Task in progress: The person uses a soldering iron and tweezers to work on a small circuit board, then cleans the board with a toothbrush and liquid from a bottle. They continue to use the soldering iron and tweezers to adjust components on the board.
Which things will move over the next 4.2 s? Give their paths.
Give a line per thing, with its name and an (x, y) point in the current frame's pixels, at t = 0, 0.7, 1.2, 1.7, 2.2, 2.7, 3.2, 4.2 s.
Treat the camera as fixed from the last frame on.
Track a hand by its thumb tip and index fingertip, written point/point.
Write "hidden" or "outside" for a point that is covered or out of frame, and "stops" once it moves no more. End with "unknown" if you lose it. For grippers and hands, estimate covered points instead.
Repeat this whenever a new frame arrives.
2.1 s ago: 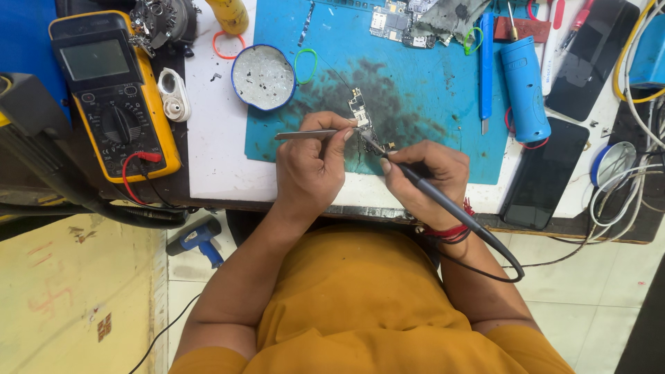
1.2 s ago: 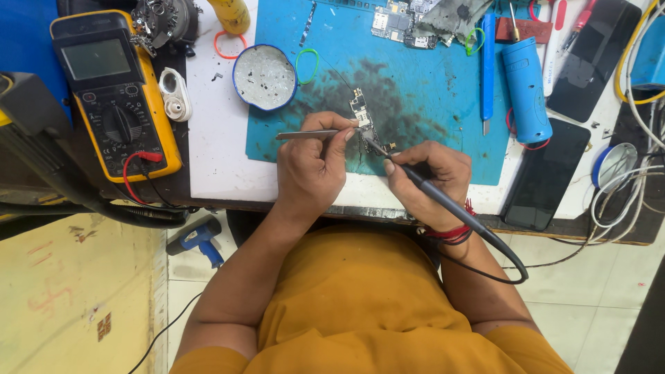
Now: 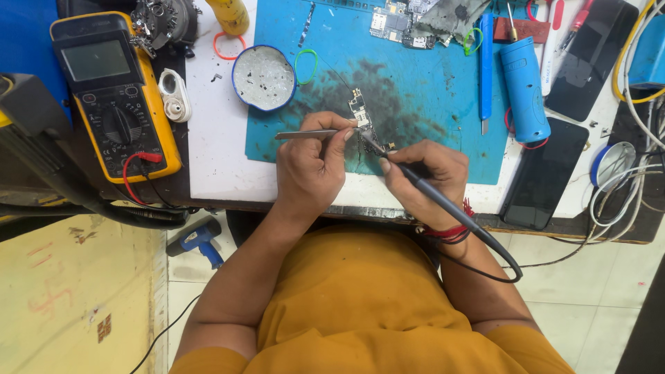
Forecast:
soldering iron: (423, 186) (425, 184) (426, 185) (406, 175) (428, 177) (424, 186) stops
right hand: (387, 162)/(395, 159) (389, 157)/(398, 153) (392, 156)/(399, 153) (391, 161)/(391, 134) (409, 161)/(426, 136) (387, 160)/(396, 156) stops

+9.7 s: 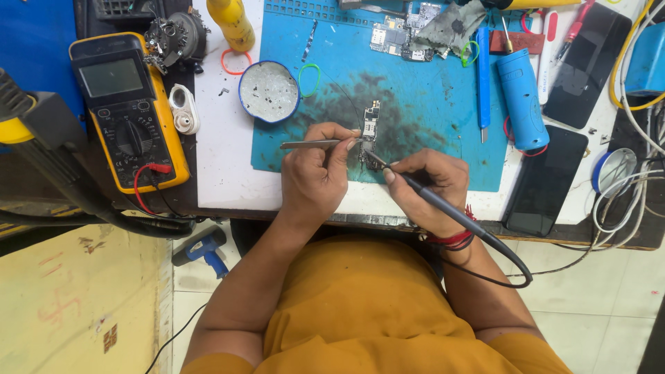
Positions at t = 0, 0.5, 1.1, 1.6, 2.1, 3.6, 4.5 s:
soldering iron: (426, 194) (424, 190) (426, 194) (433, 197) (460, 210) hidden hidden
metal tweezers: (319, 143) (318, 143) (318, 143) (318, 144) (306, 151) (255, 277) (288, 170)
left hand: (350, 139)/(349, 135) (350, 138)/(349, 134) (349, 139)/(348, 135) (349, 139)/(348, 136) (341, 142)/(338, 136) (289, 262)/(282, 255) (321, 162)/(317, 153)
right hand: (388, 170)/(396, 169) (389, 166)/(396, 162) (388, 171)/(396, 170) (395, 173)/(404, 174) (423, 176)/(433, 179) (177, 35)/(164, 17) unknown

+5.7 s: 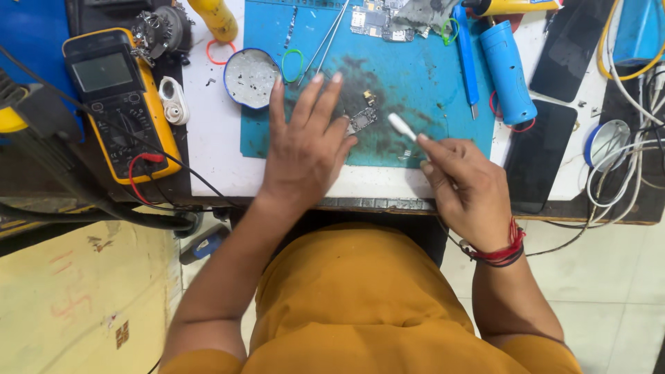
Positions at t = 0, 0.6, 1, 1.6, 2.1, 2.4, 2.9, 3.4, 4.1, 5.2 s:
small narrow circuit board: (359, 121) (365, 124) (365, 120) (367, 122) (368, 124) (367, 126) (366, 124) (366, 124) (366, 128) (354, 139)
white and red toothbrush: (426, 143) (401, 152) (398, 147) (400, 149) (407, 137) (412, 142) (436, 124) (423, 122) (436, 117) (399, 206)
left hand: (352, 140)/(345, 118) (356, 143)/(351, 127) (357, 141)/(352, 125) (357, 139)/(352, 126) (357, 139)/(353, 125) (356, 140)/(352, 124) (356, 141)/(353, 125) (356, 141)/(353, 124) (357, 141)/(354, 125) (258, 21)/outside
right hand: (428, 165)/(422, 138) (409, 163)/(391, 139) (402, 162)/(388, 137) (406, 162)/(388, 139) (422, 159)/(394, 135) (422, 159)/(394, 137) (440, 143)/(416, 127) (417, 133)/(388, 125) (416, 133)/(389, 120) (394, 217)/(381, 184)

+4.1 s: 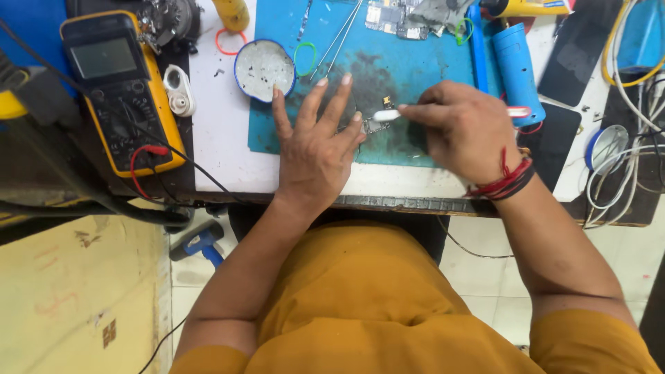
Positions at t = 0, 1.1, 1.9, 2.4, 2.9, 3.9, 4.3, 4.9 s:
small narrow circuit board: (373, 124) (363, 134) (363, 134) (363, 134) (363, 134) (350, 130) (351, 125) (366, 131)
white and red toothbrush: (445, 113) (407, 203) (419, 205) (425, 203) (433, 186) (408, 144) (407, 149) (440, 133)
yellow squeeze bottle: (232, 12) outside (348, 92) (323, 61) outside outside stops
left hand: (364, 136)/(360, 121) (266, 10)/outside (348, 97)/(360, 81) (311, 72)/(316, 45) (250, 0)/outside (351, 145)/(345, 131) (353, 144)/(347, 128) (357, 144)/(356, 129)
right hand: (423, 129)/(398, 115) (402, 214)/(388, 180) (417, 196)/(398, 170) (428, 197)/(407, 166) (435, 179)/(423, 147) (384, 169)/(375, 131) (385, 169)/(375, 135) (424, 144)/(399, 125)

